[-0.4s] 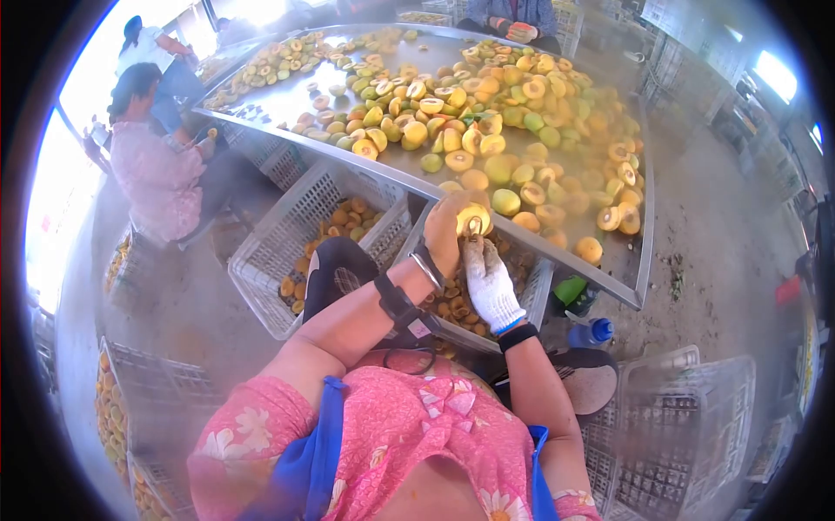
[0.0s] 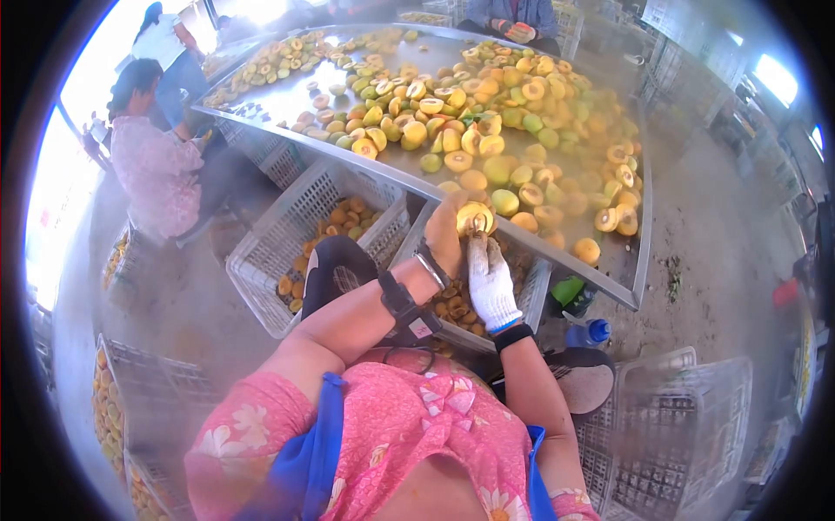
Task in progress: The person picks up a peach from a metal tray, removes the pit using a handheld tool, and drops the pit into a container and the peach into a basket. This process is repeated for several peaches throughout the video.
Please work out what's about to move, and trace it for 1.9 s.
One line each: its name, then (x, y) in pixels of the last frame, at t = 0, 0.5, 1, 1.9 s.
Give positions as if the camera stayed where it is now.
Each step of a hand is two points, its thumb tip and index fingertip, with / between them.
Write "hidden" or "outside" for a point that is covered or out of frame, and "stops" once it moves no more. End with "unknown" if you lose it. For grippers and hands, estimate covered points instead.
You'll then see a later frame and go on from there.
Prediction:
yellow peach half: (475, 218) (471, 224) (468, 239) hidden
metal pitting tool: (478, 231) (467, 236) (454, 253) (486, 239)
left hand: (461, 193)/(480, 196) (459, 193)/(479, 203) (479, 206)/(480, 231) (498, 179)/(507, 155)
right hand: (476, 242)/(473, 238) (463, 249)/(461, 246) (454, 258)/(443, 265) (498, 236)/(473, 253)

